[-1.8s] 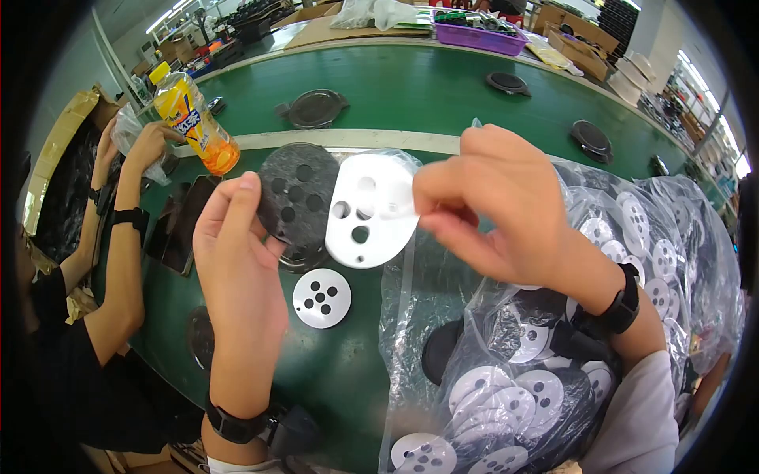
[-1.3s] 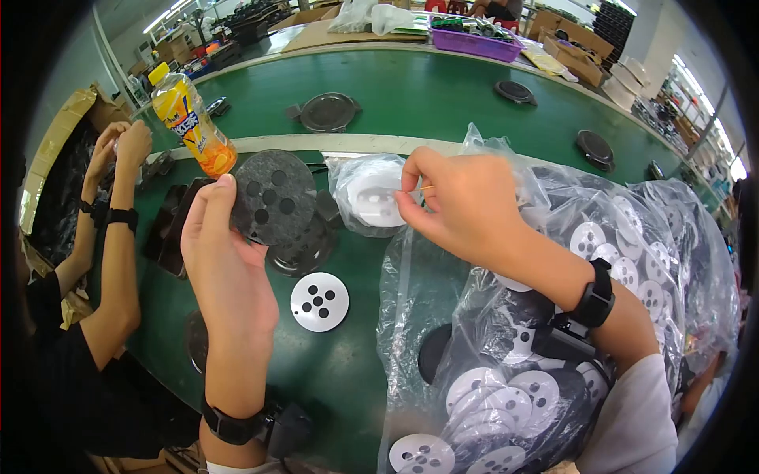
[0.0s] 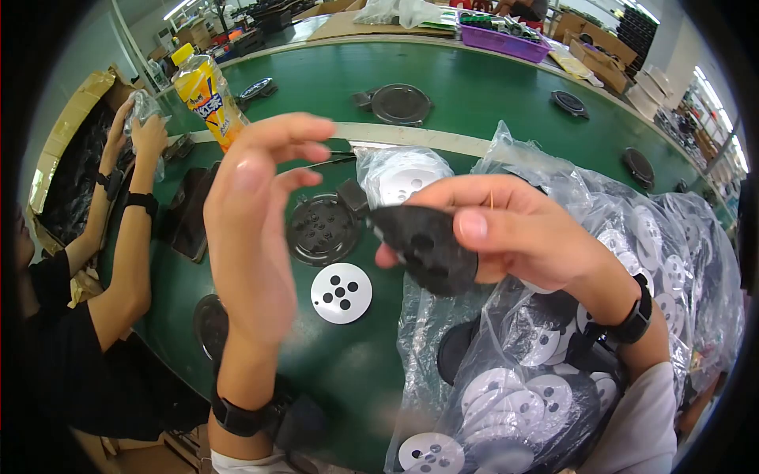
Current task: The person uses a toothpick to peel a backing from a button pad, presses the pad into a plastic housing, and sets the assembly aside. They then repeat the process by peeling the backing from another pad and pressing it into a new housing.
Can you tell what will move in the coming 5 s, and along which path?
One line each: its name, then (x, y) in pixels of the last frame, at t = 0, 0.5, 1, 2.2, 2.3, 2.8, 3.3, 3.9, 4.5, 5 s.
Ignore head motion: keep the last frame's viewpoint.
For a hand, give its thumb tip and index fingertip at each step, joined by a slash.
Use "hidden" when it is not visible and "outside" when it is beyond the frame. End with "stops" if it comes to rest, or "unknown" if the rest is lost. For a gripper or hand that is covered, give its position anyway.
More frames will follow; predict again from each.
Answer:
black round adhesive pad: (427, 248) (449, 179) (490, 145) (453, 165) (456, 167) (461, 204) (455, 216) (448, 229) (474, 191) (527, 89)
smoky round plastic housing: (324, 228) (323, 216) (361, 186) (413, 216) (415, 209) (419, 212) (426, 216) (433, 219) (470, 183) (525, 87)
wooden toothpick: (491, 200) hidden hidden hidden hidden hidden hidden hidden (597, 129) hidden
left hand: (266, 155)/(327, 140) (336, 242)/(312, 204) (423, 276)/(313, 73) (472, 325)/(361, 53) (468, 322)/(358, 46) (468, 331)/(358, 37) (484, 332)/(365, 52) (434, 254)/(377, 92) (337, 190)/(309, 117) (294, 167)/(298, 150)
right hand: (452, 223)/(402, 232) (486, 142)/(436, 164) (537, 101)/(460, 108) (527, 218)/(456, 163) (527, 240)/(462, 163) (501, 278)/(464, 177) (493, 268)/(468, 181) (510, 217)/(469, 181) (528, 162)/(535, 145) (546, 109)/(545, 92)

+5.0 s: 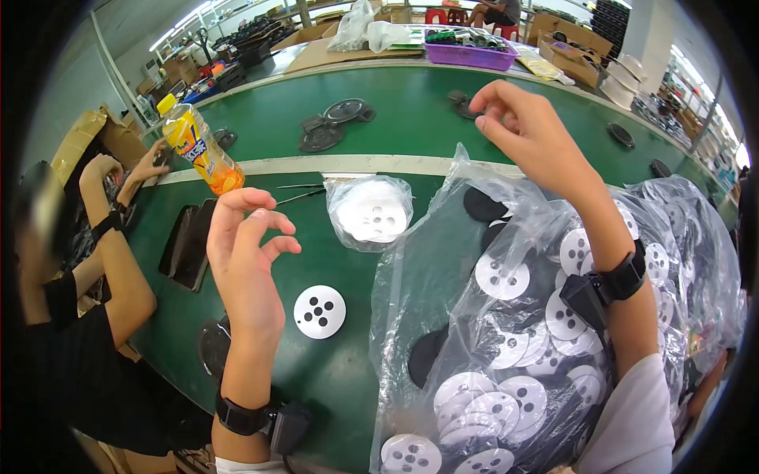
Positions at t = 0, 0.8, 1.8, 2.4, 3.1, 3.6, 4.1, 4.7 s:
wooden toothpick: hidden hidden (382, 248) (380, 242) (405, 249) (402, 253) (409, 264) (427, 206)
black round adhesive pad: (319, 313) (344, 299) (307, 262) (312, 259) (327, 271) (337, 267) (363, 247) (260, 199)
white perforated backing paper: (319, 312) (345, 299) (317, 268) (322, 267) (344, 279) (355, 276) (378, 271) (383, 231)
left hand: (260, 210)/(264, 195) (356, 321)/(356, 286) (348, 275)/(332, 226) (352, 272)/(324, 223) (369, 280)/(357, 235) (340, 282)/(360, 229) (353, 262)/(359, 262) (214, 193)/(235, 202)
right hand: (487, 125)/(488, 107) (418, 286)/(408, 266) (413, 246)/(392, 243) (422, 240)/(397, 236) (400, 261)/(389, 220) (398, 253)/(397, 243) (437, 290)/(398, 255) (413, 218)/(422, 208)

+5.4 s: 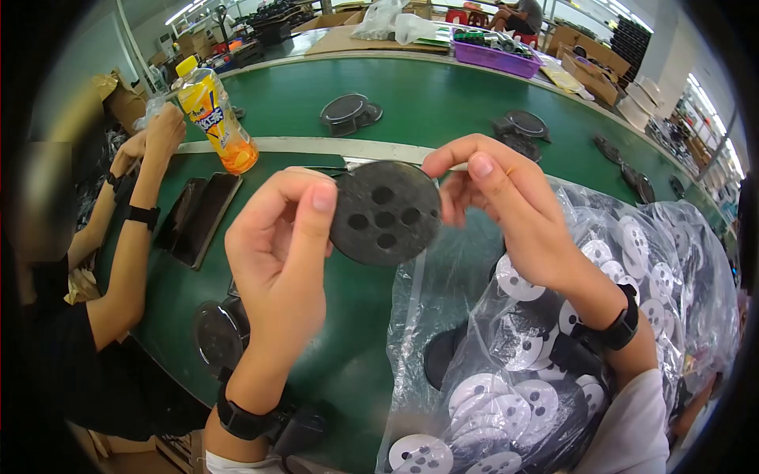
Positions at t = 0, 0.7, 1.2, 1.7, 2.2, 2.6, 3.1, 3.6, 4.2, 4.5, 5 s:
wooden toothpick: (478, 219) (495, 256) hidden hidden hidden hidden hidden hidden (598, 446) (606, 432) (618, 410)
black round adhesive pad: (384, 214) (411, 264) (479, 167) (642, 39) hidden (692, 350) (637, 376) (582, 402) (566, 413) (569, 414) (576, 410)
smoky round plastic housing: (218, 335) (218, 335) (218, 335) (239, 390) (360, 255) (580, 344) (565, 378) (560, 400) (565, 392) (574, 393) (572, 397)
left hand: (325, 184)/(338, 201) (402, 256)/(427, 257) (232, 310)/(211, 264) (245, 413)/(221, 348) (333, 229)/(331, 170) (571, 355)/(567, 287) (525, 314)/(573, 337) (515, 322)/(584, 365) (546, 324)/(582, 379) (560, 334)/(584, 366) (560, 367)/(577, 365)
right hand: (481, 154)/(447, 182) (418, 329)/(417, 239) (524, 151)/(450, 118) (693, 60)/(650, 24) unknown

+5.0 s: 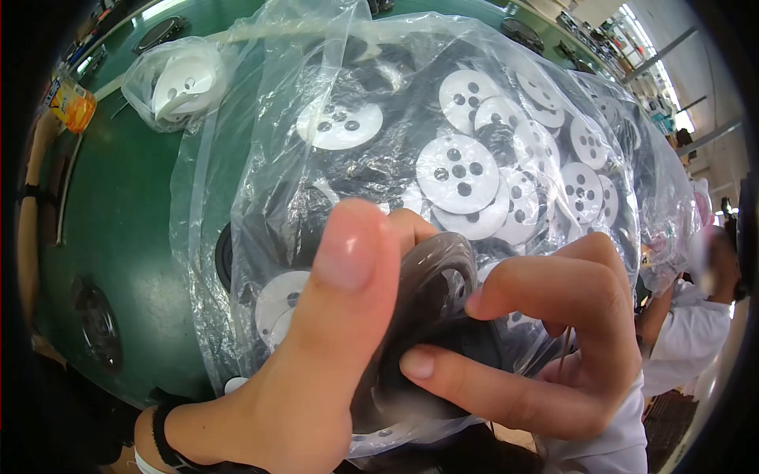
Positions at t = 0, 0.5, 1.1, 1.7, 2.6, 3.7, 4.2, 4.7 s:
wooden toothpick: (566, 346) (595, 303) (620, 255) hidden hidden hidden hidden hidden
black round adhesive pad: (441, 365) (444, 350) (444, 314) (431, 224) outside stops
smoky round plastic housing: (421, 329) (424, 333) (441, 297) (443, 214) outside stops
smoky round plastic housing: (97, 326) (97, 326) (97, 326) (97, 326) (97, 326) (81, 339) (136, 7) (172, 177)
left hand: (391, 253)/(440, 248) (282, 181)/(472, 233) (489, 283)/(506, 214) (483, 322)/(465, 209) (134, 99)/(194, 103) (69, 363)/(53, 325) unknown
right hand: (461, 367)/(407, 355) (454, 365)/(414, 363) (520, 344)/(555, 221) (542, 270)/(524, 271) outside (246, 240)/(224, 228) (246, 259)/(249, 225) unknown

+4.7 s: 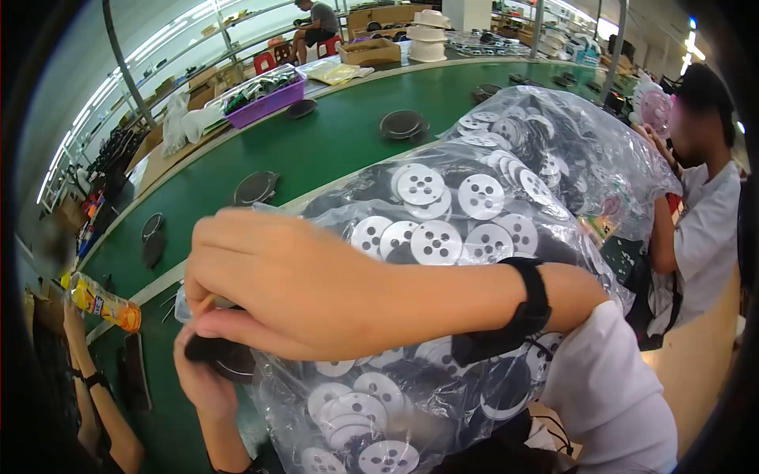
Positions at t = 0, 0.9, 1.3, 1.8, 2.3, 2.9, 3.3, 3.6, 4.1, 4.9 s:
wooden toothpick: hidden hidden (265, 344) (274, 350) (278, 360) hidden hidden hidden hidden hidden
smoky round plastic housing: (235, 358) (248, 334) (250, 340) (250, 344) (254, 347) (259, 350) (258, 349) (261, 351) (266, 346) (249, 359)
black round adhesive pad: (211, 350) (249, 361) (258, 364) (256, 376) (262, 382) (268, 384) (267, 382) (272, 380) (285, 367) (238, 356)
white perforated backing paper: hidden (246, 362) (255, 365) (255, 376) (262, 382) (269, 384) (268, 382) (275, 380) (283, 369) (251, 378)
left hand: (175, 330)/(207, 313) (228, 354)/(237, 350) (243, 363)/(241, 354) (241, 373)/(242, 362) (255, 374)/(250, 360) (264, 376)/(256, 361) (263, 375)/(256, 359) (270, 376)/(261, 357) (283, 370)/(274, 356) (234, 351)/(236, 360)
right hand: (210, 321)/(221, 302) (283, 350)/(267, 322) (269, 330)/(264, 318) (317, 346)/(276, 329) (319, 348)/(287, 339) (321, 348)/(283, 336) (327, 348)/(288, 335) (334, 358)/(294, 338) (307, 360)/(300, 334) (306, 366)/(279, 363)

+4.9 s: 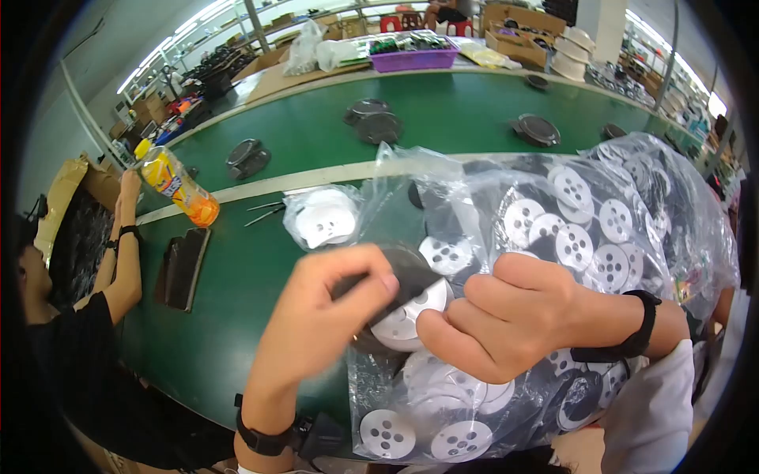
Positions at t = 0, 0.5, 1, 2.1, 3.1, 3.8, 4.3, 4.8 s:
wooden toothpick: hidden hidden (321, 157) hidden hidden (461, 181) hidden hidden
smoky round plastic housing: (382, 296) (207, 218) (237, 217) (363, 266) (355, 251) (359, 242) (385, 321) (413, 361)
black round adhesive pad: (391, 288) (196, 193) (241, 192) (401, 231) (411, 241) (424, 227) (423, 311) (394, 342)
white perforated backing paper: (410, 318) (310, 231) (316, 233) stops
left hand: (393, 281)/(385, 293) (165, 204)/(175, 206) (201, 201)/(211, 199) (357, 238)/(368, 250) (332, 231)/(365, 244) (321, 233)/(335, 184) (345, 246)/(386, 246) (388, 280)/(430, 290)
right hand: (467, 319)/(454, 308) (324, 218)/(337, 200) (332, 159)/(356, 168) (457, 251)/(468, 251) (440, 264)/(432, 200) (433, 193)/(429, 210) (453, 283)/(451, 264) (433, 324)/(423, 302)

